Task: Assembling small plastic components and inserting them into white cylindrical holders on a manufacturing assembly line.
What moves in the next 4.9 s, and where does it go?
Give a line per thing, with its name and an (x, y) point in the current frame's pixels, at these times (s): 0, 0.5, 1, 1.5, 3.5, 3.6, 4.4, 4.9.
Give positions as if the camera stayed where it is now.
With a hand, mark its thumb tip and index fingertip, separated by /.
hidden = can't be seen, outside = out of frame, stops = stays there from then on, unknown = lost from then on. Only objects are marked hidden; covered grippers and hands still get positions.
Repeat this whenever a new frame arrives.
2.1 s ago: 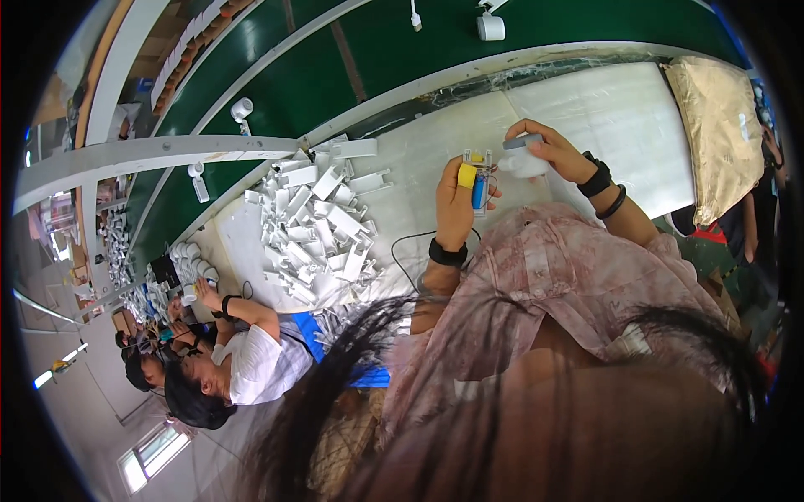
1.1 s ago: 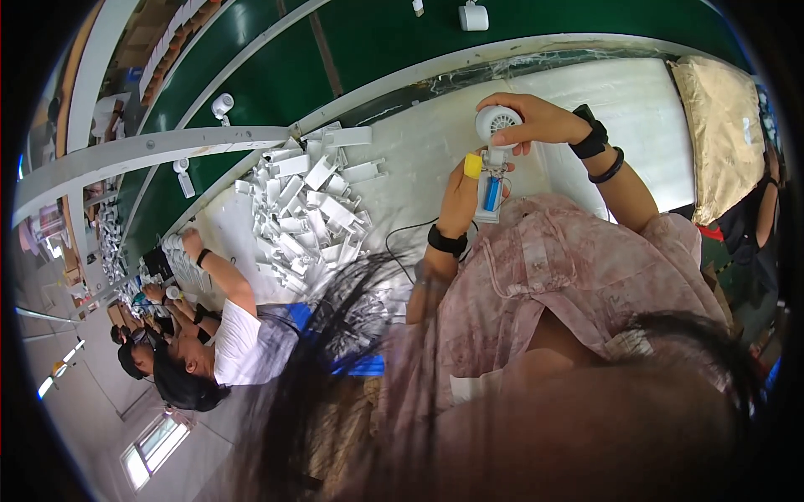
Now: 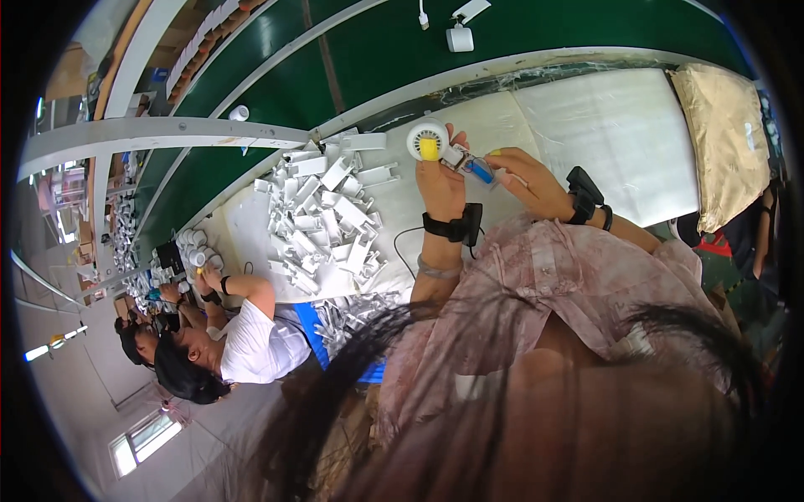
white handheld mini fan: (450, 154) (444, 157) (444, 157) (446, 157) (416, 193) (416, 191) (427, 175) (433, 175)
white plastic handle cover: hidden hidden hidden hidden (485, 153) (487, 151) (444, 179) (448, 180)
left hand: (427, 144)/(434, 129) (416, 147)/(427, 131) (418, 148)/(429, 133) (421, 147)/(429, 133) (389, 190)/(396, 174) (389, 189)/(397, 174) (413, 171)/(416, 161) (417, 171)/(421, 162)
right hand: (505, 176)/(491, 159) (497, 194)/(484, 160) (493, 198)/(482, 166) (495, 173)/(482, 148) (496, 156)/(488, 144) (497, 155)/(488, 143) (450, 194)/(448, 170) (455, 195)/(453, 170)

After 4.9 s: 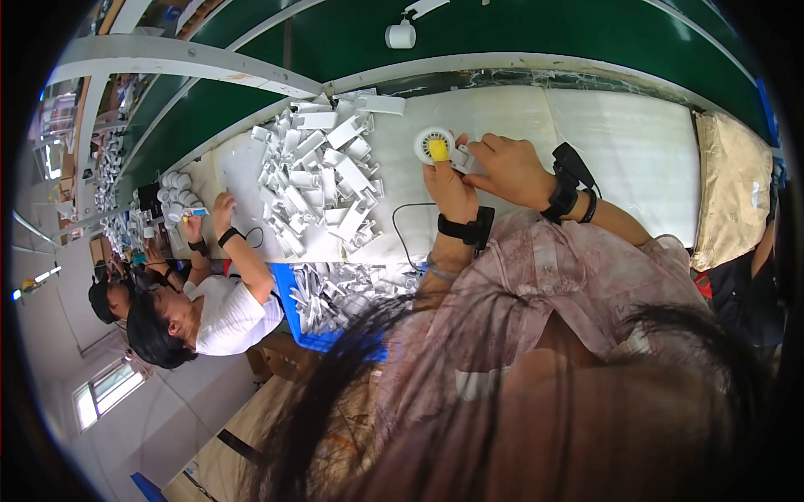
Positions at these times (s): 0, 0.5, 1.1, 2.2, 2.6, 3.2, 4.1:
white handheld mini fan: (452, 153) (451, 154) (450, 157) (458, 145) (460, 143) (420, 22) (427, 6)
white handheld mini fan: (406, 28) (406, 28) (406, 28) (406, 28) (406, 28) (406, 28) outside
white plastic handle cover: (467, 161) (468, 162) (476, 165) (484, 163) (486, 163) hidden hidden
left hand: (436, 145)/(441, 137) (434, 147)/(442, 137) (427, 149)/(435, 138) (458, 145)/(439, 128) (456, 144)/(439, 129) (421, 34)/(389, 21) (382, 65)/(377, 55)
right hand: (472, 178)/(475, 151) (474, 170)/(476, 155) (490, 188)/(481, 163) (491, 173)/(487, 168) (491, 170)/(485, 177) (522, 137)/(515, 155) (510, 134)/(504, 147)

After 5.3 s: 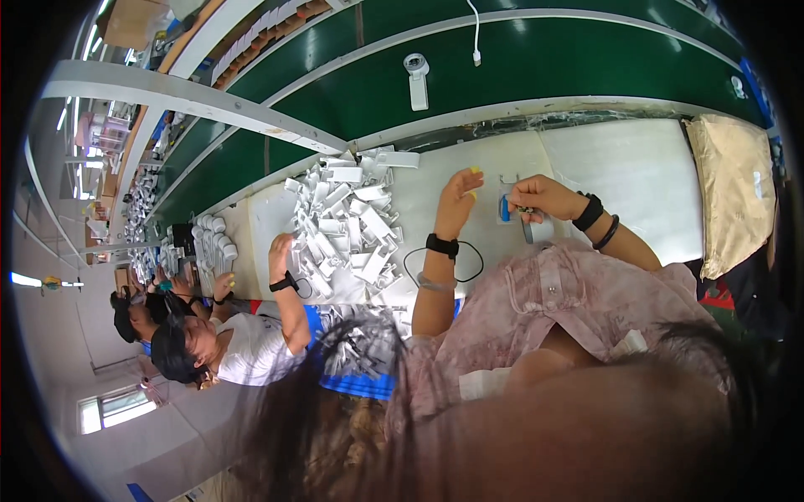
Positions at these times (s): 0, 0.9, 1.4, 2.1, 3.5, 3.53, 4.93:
white handheld mini fan: (417, 79) (400, 76) (381, 83) (335, 116) stops
white handheld mini fan: (524, 216) (520, 184) (516, 184) (502, 209) (521, 211) (521, 211) (511, 207)
left hand: (473, 197)/(474, 168) (407, 112)/(391, 99) (392, 114)/(375, 107) (503, 207)/(510, 195) (516, 218)/(517, 191) (516, 219)/(518, 192) (505, 202)/(511, 189)
right hand: (511, 196)/(514, 211) (519, 190)/(520, 205) (519, 195)/(516, 204) (519, 226)/(506, 219) (532, 212)/(531, 206) (533, 212)/(531, 206) (525, 208)/(522, 193)

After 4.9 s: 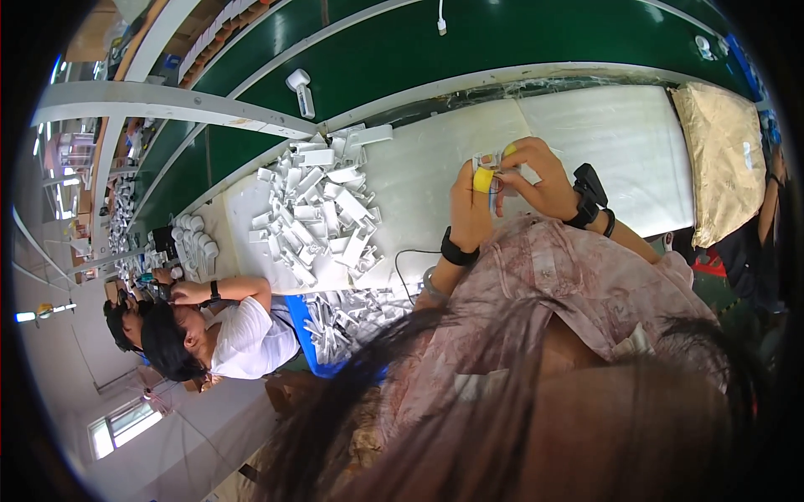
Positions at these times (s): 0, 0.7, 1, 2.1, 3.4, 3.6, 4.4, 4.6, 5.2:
white handheld mini fan: (492, 177) (498, 155) (504, 149) (485, 180) (462, 164) stops
left hand: (486, 172)/(492, 158) (459, 162)/(478, 154) (474, 172)/(489, 164) (460, 139)/(490, 138) (454, 144)/(442, 139) (456, 143)/(442, 139) (447, 147)/(439, 141) stops
right hand: (508, 177)/(504, 162) (528, 168)/(518, 124) (531, 153)/(515, 98) (458, 133)/(463, 134) (488, 196)/(482, 166) (491, 191)/(485, 165) (497, 188)/(480, 166) (492, 200)/(480, 165) (497, 189)/(481, 167)

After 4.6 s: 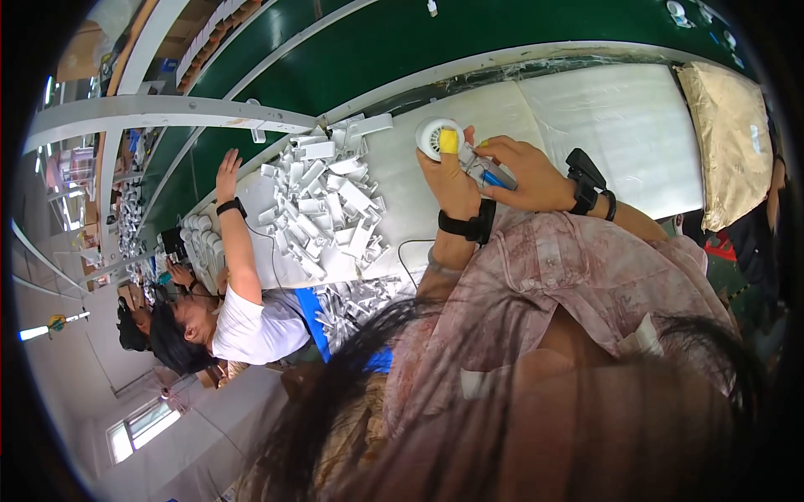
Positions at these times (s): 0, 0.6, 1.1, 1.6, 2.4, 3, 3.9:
white handheld mini fan: (465, 156) (465, 156) (461, 158) (452, 162) (452, 169) (444, 168) (388, 239)
left hand: (447, 134)/(435, 128) (448, 134)/(435, 131) (439, 137)/(433, 128) (427, 144)/(424, 135) (427, 151)/(422, 142) (419, 152)/(420, 143) (359, 235)/(362, 221)
right hand: (494, 186)/(480, 151) (499, 175)/(482, 153) (495, 176)/(477, 155) (495, 178)/(475, 160) (484, 180)/(479, 168) (490, 184)/(474, 177) (450, 188)/(440, 189)

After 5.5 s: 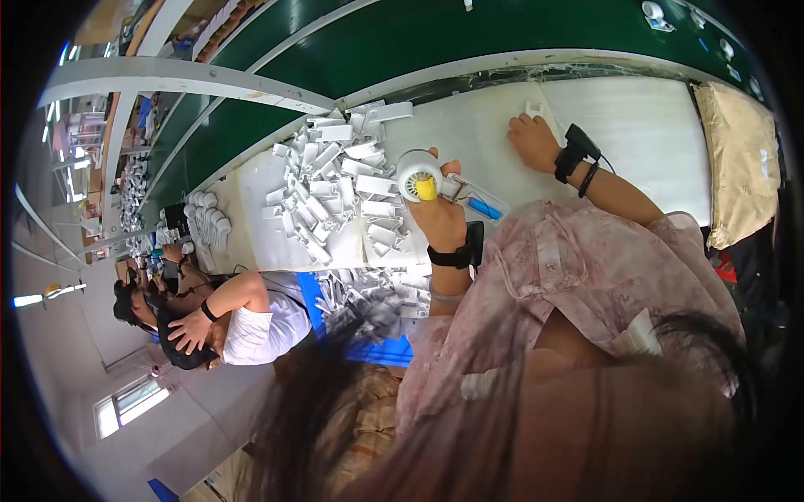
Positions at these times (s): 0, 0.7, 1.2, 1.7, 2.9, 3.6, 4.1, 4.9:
white handheld mini fan: (443, 186) (444, 187) (443, 191) (440, 185) (446, 166) (452, 147) (418, 57) (384, 34)
white handheld mini fan: (656, 15) (656, 15) (656, 15) (656, 15) (656, 15) (656, 15) (656, 15) (595, 9)
white plastic handle cover: (534, 110) (539, 122) (521, 111) (481, 178) (480, 175) (481, 166) (437, 83) hidden
left hand: (418, 176)/(417, 157) (420, 176)/(420, 158) (417, 181)/(416, 162) (416, 172)/(412, 163) (447, 162)/(421, 149) (457, 147)/(438, 129) (425, 74)/(415, 62) (432, 89)/(416, 72)
right hand: (517, 147)/(517, 134) (543, 139)/(550, 117) (536, 125)/(531, 105) (495, 198)/(488, 169) (492, 178)/(489, 195) (490, 177)/(483, 186) (530, 106)/(523, 112) (604, 26)/(605, 30)

